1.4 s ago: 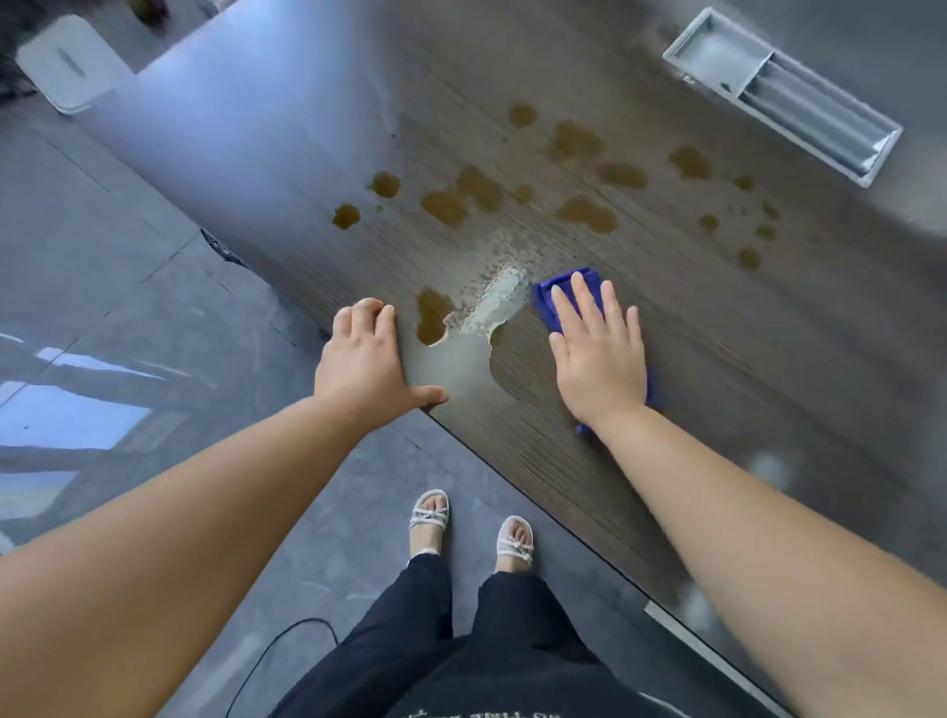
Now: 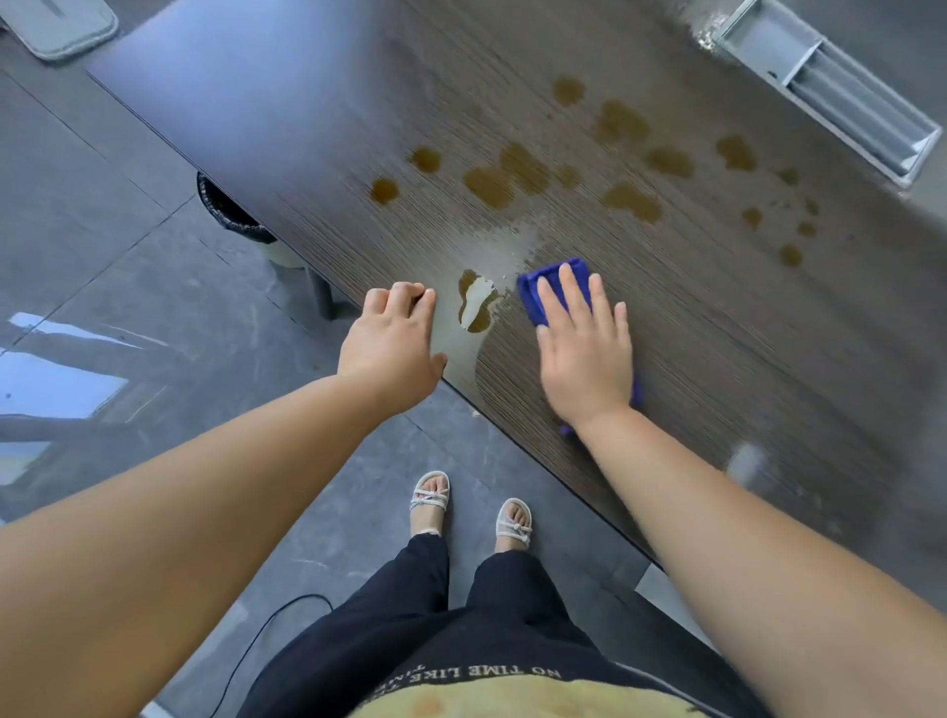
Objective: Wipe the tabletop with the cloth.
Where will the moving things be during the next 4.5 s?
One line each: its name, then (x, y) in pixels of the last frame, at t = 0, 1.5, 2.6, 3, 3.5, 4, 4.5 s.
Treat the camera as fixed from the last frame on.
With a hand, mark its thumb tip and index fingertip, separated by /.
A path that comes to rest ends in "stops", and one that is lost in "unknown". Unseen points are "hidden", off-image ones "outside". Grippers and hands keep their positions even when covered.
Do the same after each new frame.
blue cloth: (562, 301) (500, 300) (598, 272) (547, 297) (533, 231) (537, 182) (524, 149)
left hand: (453, 345)/(433, 273) (447, 352)/(401, 255) (508, 315)/(475, 236) (492, 300)/(477, 234) (409, 250)/(352, 175) (402, 258)/(345, 166) (402, 257)/(345, 169)
right hand: (543, 322)/(546, 276) (477, 336)/(484, 290) (598, 305)/(580, 266) (558, 327)/(532, 296) (531, 259)/(522, 225) (521, 206)/(527, 169) (504, 171)/(517, 131)

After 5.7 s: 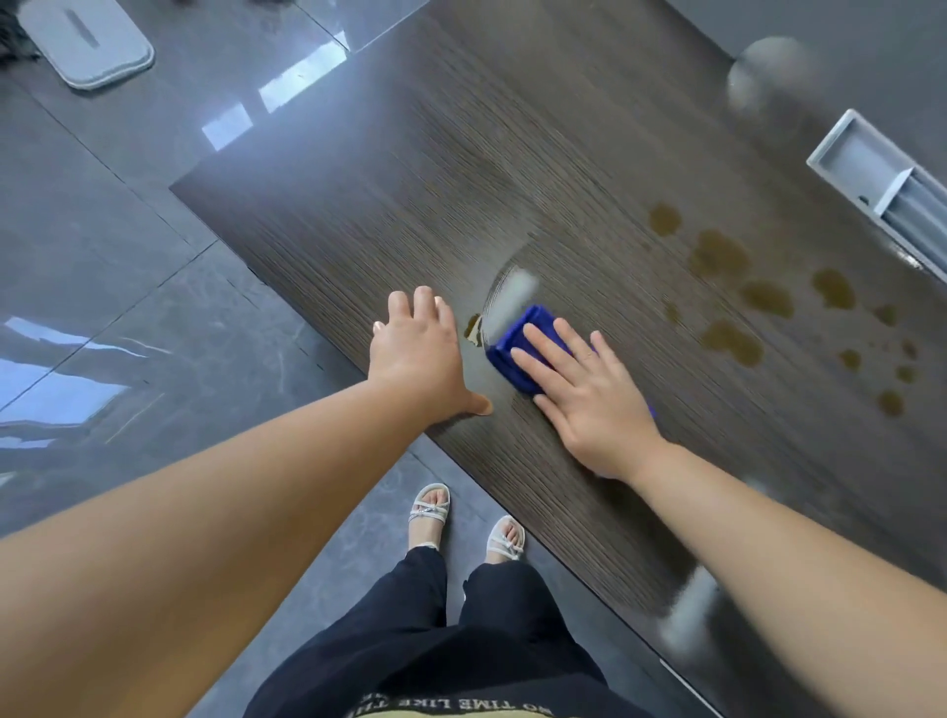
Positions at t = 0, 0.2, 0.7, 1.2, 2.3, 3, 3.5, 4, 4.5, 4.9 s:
blue cloth: (533, 355) (558, 264) (519, 278) (518, 299) (591, 372) (641, 342) (659, 413) (698, 400) (731, 368) (739, 357)
left hand: (497, 402)/(437, 287) (498, 402)/(437, 286) (445, 398)/(422, 296) (422, 381)/(414, 302) (518, 353)/(529, 299) (594, 352)/(598, 298) (629, 366)/(630, 304) (650, 412)/(624, 323) (649, 381)/(630, 309) (648, 365)/(626, 257)
right hand: (533, 395)/(515, 351) (537, 286)/(542, 241) (494, 311)/(498, 264) (489, 341)/(493, 294) (590, 408)/(578, 363) (610, 375)/(624, 330) (644, 457)/(635, 408) (692, 435)/(677, 395) (723, 401)/(713, 360) (725, 389)/(725, 348)

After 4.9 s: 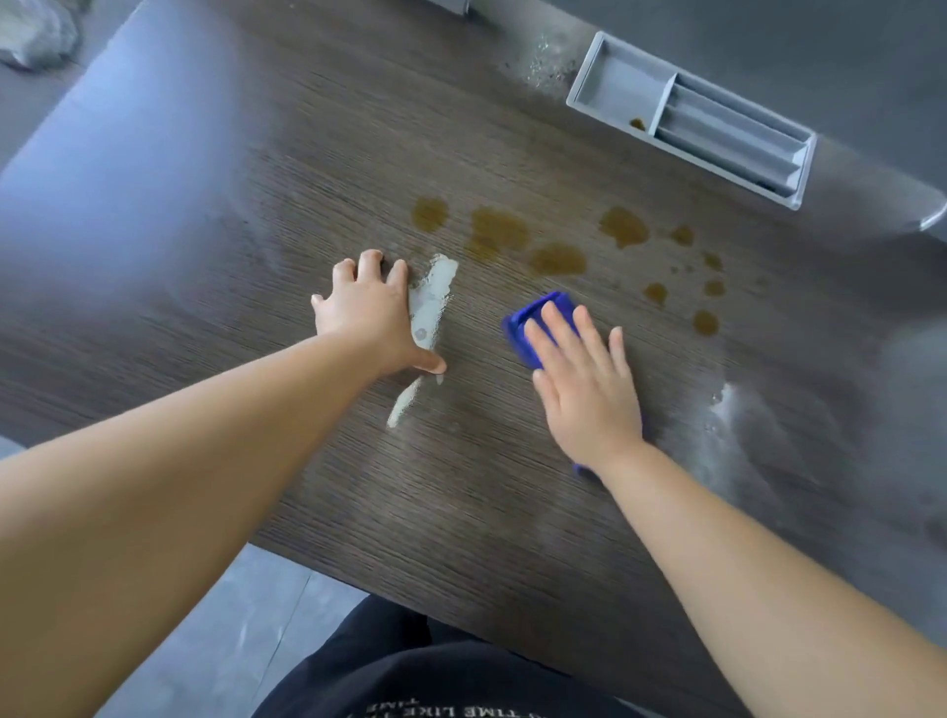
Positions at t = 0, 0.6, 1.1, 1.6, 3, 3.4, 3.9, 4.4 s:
blue cloth: (545, 330) (566, 268) (543, 257) (518, 243) (463, 168) (455, 169) (453, 176) (454, 186)
left hand: (450, 373)/(402, 265) (450, 373)/(399, 270) (449, 371)/(400, 266) (448, 371)/(399, 262) (381, 326)/(338, 211) stops
right hand: (538, 368)/(534, 324) (536, 298)/(552, 252) (519, 294)/(531, 249) (496, 278)/(506, 233) (432, 195)/(447, 153) (432, 198)/(445, 155) (426, 208)/(441, 162) (421, 213)/(439, 168)

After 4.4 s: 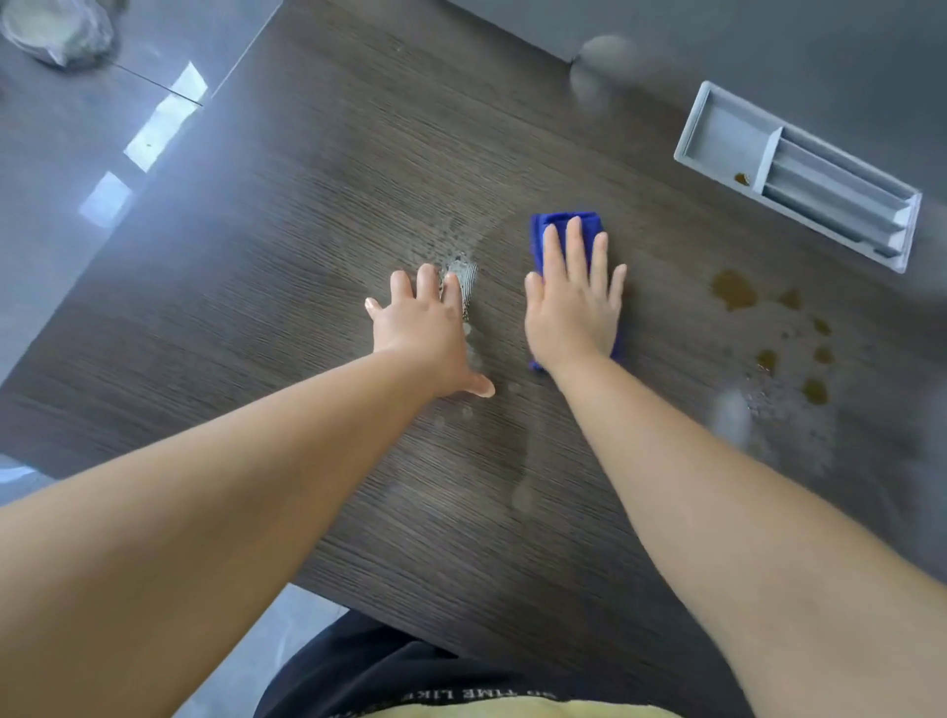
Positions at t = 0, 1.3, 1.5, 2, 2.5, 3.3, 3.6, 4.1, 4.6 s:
blue cloth: (567, 246) (790, 374) (720, 418) (745, 442) (778, 444) (844, 417) (889, 342) (866, 334) (836, 315)
left hand: (496, 388)/(450, 267) (666, 414)/(652, 344) (656, 436)/(652, 342) (709, 443)/(647, 347) (733, 424)/(695, 332) (734, 452)/(691, 337) (739, 453)/(694, 335) (738, 396)/(694, 331) (683, 375)/(648, 259)
right hand: (531, 272)/(549, 226) (750, 385)/(784, 347) (707, 462)/(698, 412) (744, 490)/(730, 440) (775, 488)/(761, 438) (814, 447)/(820, 404) (855, 355)/(878, 320) (826, 344)/(855, 311) (794, 327)/(820, 290)

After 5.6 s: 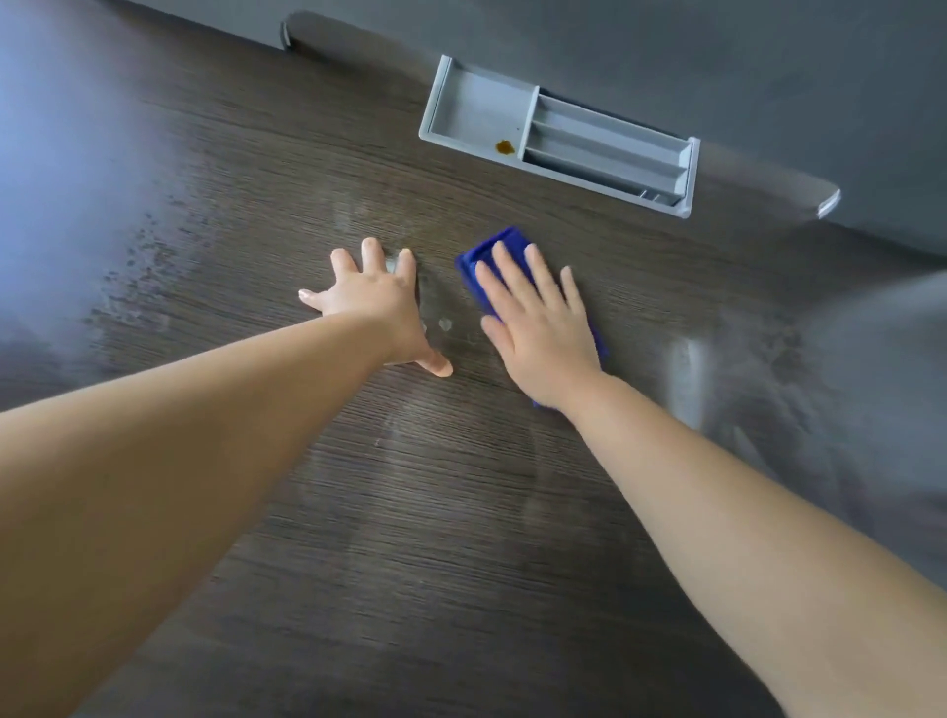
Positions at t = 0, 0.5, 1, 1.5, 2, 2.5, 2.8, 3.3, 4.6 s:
blue cloth: (500, 268) (485, 308) (476, 293) (435, 264) (440, 208) (464, 184) (354, 172) (391, 207) (609, 226)
left hand: (453, 376)/(407, 255) (456, 374)/(406, 256) (447, 365)/(401, 260) (357, 353)/(294, 228) (354, 352)/(289, 233) (355, 352)/(293, 233) (353, 350)/(292, 229) (352, 355)/(287, 238) (484, 356)/(424, 248)
right hand: (486, 316)/(483, 265) (489, 354)/(471, 309) (479, 341)/(465, 296) (442, 308)/(423, 265) (430, 253)/(424, 206) (460, 221)/(454, 172) (336, 213)/(332, 160) (364, 252)/(374, 193) (567, 249)/(595, 205)

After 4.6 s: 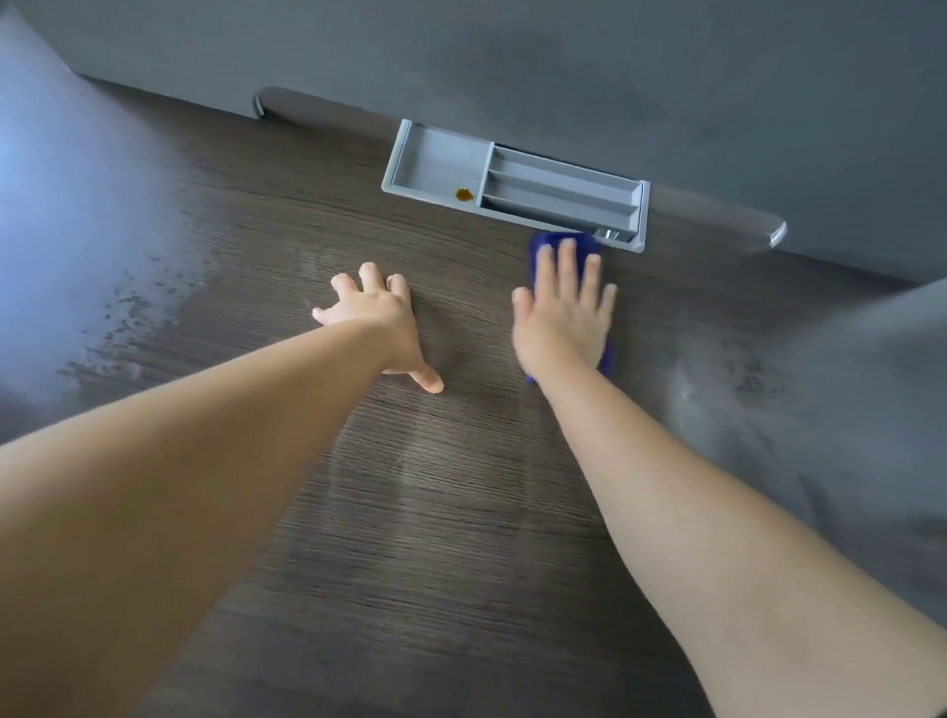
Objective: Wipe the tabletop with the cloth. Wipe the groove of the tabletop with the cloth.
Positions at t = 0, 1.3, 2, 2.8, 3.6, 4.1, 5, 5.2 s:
blue cloth: (564, 264) (701, 305) (732, 410) (608, 300) (489, 236) (441, 187) (424, 171) (430, 152)
left hand: (445, 393)/(389, 291) (524, 441)/(501, 314) (523, 443)/(502, 318) (485, 336)/(465, 280) (410, 248)/(396, 176) (414, 248)/(394, 173) (410, 253)/(394, 185) (411, 254)/(395, 187)
right hand: (525, 286)/(550, 244) (670, 321)/(694, 287) (689, 422)/(734, 392) (581, 325)/(594, 282) (512, 248)/(503, 228) (438, 208)/(439, 175) (414, 193)/(419, 159) (419, 172)/(429, 133)

